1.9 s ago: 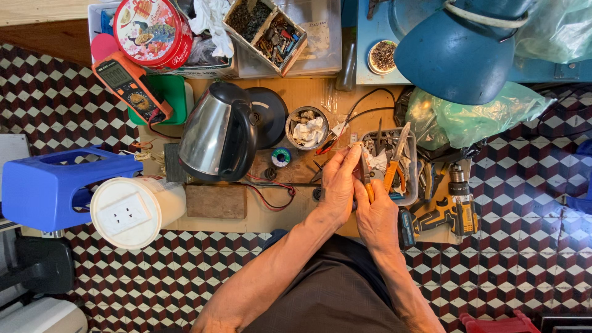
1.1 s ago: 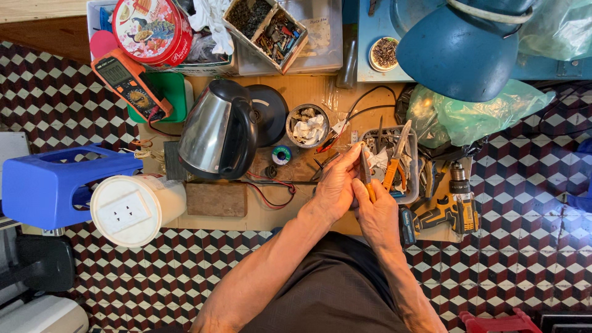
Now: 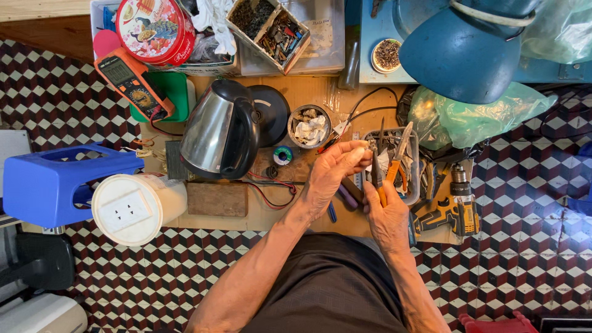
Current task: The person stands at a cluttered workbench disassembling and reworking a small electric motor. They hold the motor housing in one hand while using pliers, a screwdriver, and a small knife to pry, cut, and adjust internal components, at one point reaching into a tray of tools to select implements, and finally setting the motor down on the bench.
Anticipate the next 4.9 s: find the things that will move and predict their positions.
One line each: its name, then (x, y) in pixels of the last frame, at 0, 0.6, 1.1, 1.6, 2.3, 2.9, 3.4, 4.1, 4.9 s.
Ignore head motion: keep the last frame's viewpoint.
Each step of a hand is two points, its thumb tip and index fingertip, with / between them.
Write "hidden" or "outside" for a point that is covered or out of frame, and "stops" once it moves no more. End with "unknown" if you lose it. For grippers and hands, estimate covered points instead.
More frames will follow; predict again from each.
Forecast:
orange-handled needle-nose pliers: (377, 179) (385, 181) (387, 187) (387, 187) (387, 187) (387, 187) (387, 171) (402, 176) (378, 177)
small metal contact piece: (370, 145) (372, 151) (375, 160) (373, 162) (370, 168) (370, 172) (362, 170) (363, 157) (364, 149)
left hand: (357, 153)/(364, 145) (362, 158)/(369, 149) (365, 168)/(365, 152) (363, 168)/(362, 155) (361, 171)/(364, 161) (364, 176)/(366, 166) (353, 164)/(356, 161) (352, 149)/(357, 150) (360, 155)/(360, 146)
right hand: (366, 186)/(367, 198) (378, 191)/(382, 186) (400, 166)/(389, 160) (390, 169)/(383, 161) (373, 176)/(376, 167) (374, 179)/(378, 170) (375, 186)/(389, 176) (409, 177)/(396, 174) (375, 188)/(381, 171)

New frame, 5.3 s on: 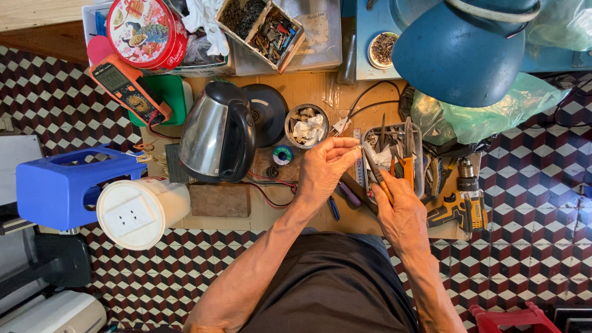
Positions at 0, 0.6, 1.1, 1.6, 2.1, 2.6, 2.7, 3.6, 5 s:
orange-handled needle-nose pliers: (377, 175) (376, 178) (376, 179) (378, 180) (396, 198) (395, 202) (396, 202) (392, 205) (403, 207)
small metal contact piece: (362, 146) (360, 148) (358, 151) (360, 151) (386, 186) (383, 185) (384, 186) (380, 184) (389, 196)
left hand: (357, 153)/(358, 143) (355, 156)/(354, 145) (355, 158)/(354, 146) (358, 157)/(358, 145) (380, 190)/(378, 182) (381, 194)/(377, 184) (382, 194)/(376, 186) (374, 192)/(373, 185) (380, 208)/(380, 195)
right hand: (376, 188)/(381, 169) (377, 190)/(380, 170) (377, 193)/(380, 171) (374, 190)/(380, 184) (380, 195)/(388, 196) (380, 199)/(387, 199) (381, 200)/(389, 200) (378, 206)/(383, 205) (387, 200)/(396, 200)

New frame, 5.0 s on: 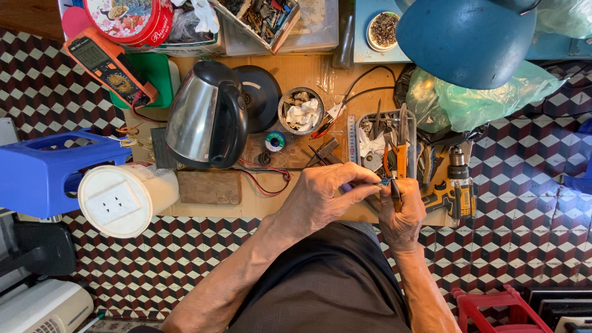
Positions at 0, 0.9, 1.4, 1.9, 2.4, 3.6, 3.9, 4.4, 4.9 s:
orange-handled needle-nose pliers: (396, 193) (413, 182) (407, 181) (408, 182) (407, 181) (378, 190) (377, 191) (381, 190) (385, 189)
small metal contact piece: (384, 182) (380, 174) (381, 172) (381, 171) (380, 169) (370, 159) (369, 160) (367, 161) (361, 158)
left hand: (374, 194)/(375, 181) (366, 183)/(368, 169) (367, 181)/(368, 168) (370, 180)/(369, 168) (369, 180)/(368, 167) (361, 171)/(364, 161) (360, 171)/(362, 160) (358, 167)/(357, 159) (354, 163)/(353, 156)
right hand: (380, 186)/(389, 187) (390, 183)/(397, 164) (375, 179)/(389, 165) (379, 178)/(392, 168) (378, 176)/(390, 165) (373, 201)/(365, 193) (372, 200)/(364, 193) (374, 196)/(368, 192) (377, 193)/(370, 202)

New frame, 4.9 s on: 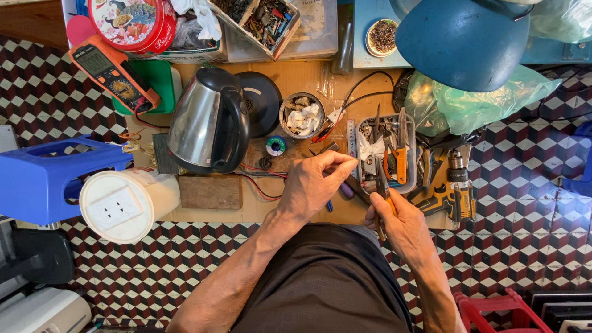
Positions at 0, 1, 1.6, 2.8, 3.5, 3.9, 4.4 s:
orange-handled needle-nose pliers: (383, 191) (376, 190) (375, 191) (375, 191) (376, 192) (374, 190) (371, 183)
right hand: (376, 196)/(369, 205) (371, 199)/(370, 190) (370, 199)/(372, 182) (369, 197)/(374, 188) (368, 196)/(377, 189) (366, 194)/(376, 193) (369, 190)/(378, 195)

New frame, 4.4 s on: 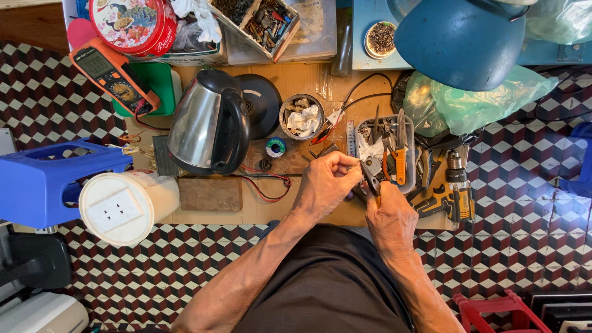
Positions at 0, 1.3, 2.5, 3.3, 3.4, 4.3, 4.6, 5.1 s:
orange-handled needle-nose pliers: (372, 184) (380, 175) (380, 163) (380, 163) (380, 163) hidden hidden hidden
small metal contact piece: (360, 162) (367, 160) (341, 174) (290, 171) (289, 163) (373, 125) (374, 120) (371, 121)
small round black motor housing: hidden hidden hidden (312, 184) (316, 181) (386, 127) stops
left hand: (360, 170)/(359, 167) (357, 168)/(361, 157) (331, 181)/(334, 172) (283, 177)/(286, 169) (283, 171)/(284, 163) (357, 127)/(360, 123) (360, 122)/(367, 119) (358, 120)/(365, 121)
right hand: (370, 191)/(380, 196) (375, 180)/(383, 180) (359, 177)/(352, 173) (309, 186)/(316, 178) (313, 186)/(321, 178) (399, 128)/(384, 117) (399, 124)/(383, 113) (398, 125)/(382, 113)

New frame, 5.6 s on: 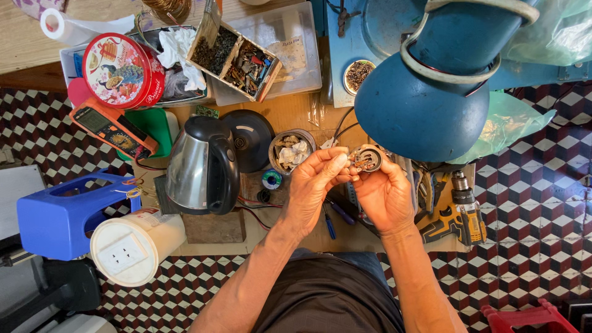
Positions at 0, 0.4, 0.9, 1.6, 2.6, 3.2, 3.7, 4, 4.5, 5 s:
small metal contact piece: (354, 158) (356, 162) (354, 162) (354, 163) (350, 171) (351, 170) (348, 169) (349, 171) (349, 175) hidden
small round black motor housing: (368, 159) (364, 162) (364, 164) (362, 164) (356, 171) (357, 170) (354, 167) (354, 169) stops
left hand: (339, 160)/(346, 152) (341, 164)/(344, 156) (340, 164)/(343, 160) (340, 165)/(341, 160) (340, 169)/(339, 165) (342, 171)/(343, 160) (340, 170)/(343, 158) (340, 173)/(341, 162) (343, 177)/(346, 168) (343, 180)/(346, 171)
right hand: (384, 159)/(365, 147) (381, 161)/(363, 150) (379, 160)/(361, 149) (378, 161)/(358, 151) (373, 167)/(357, 156) (372, 163)/(358, 158) (372, 168)/(354, 156) (372, 167)/(357, 154) (358, 170)/(354, 160) (356, 170)/(355, 164)

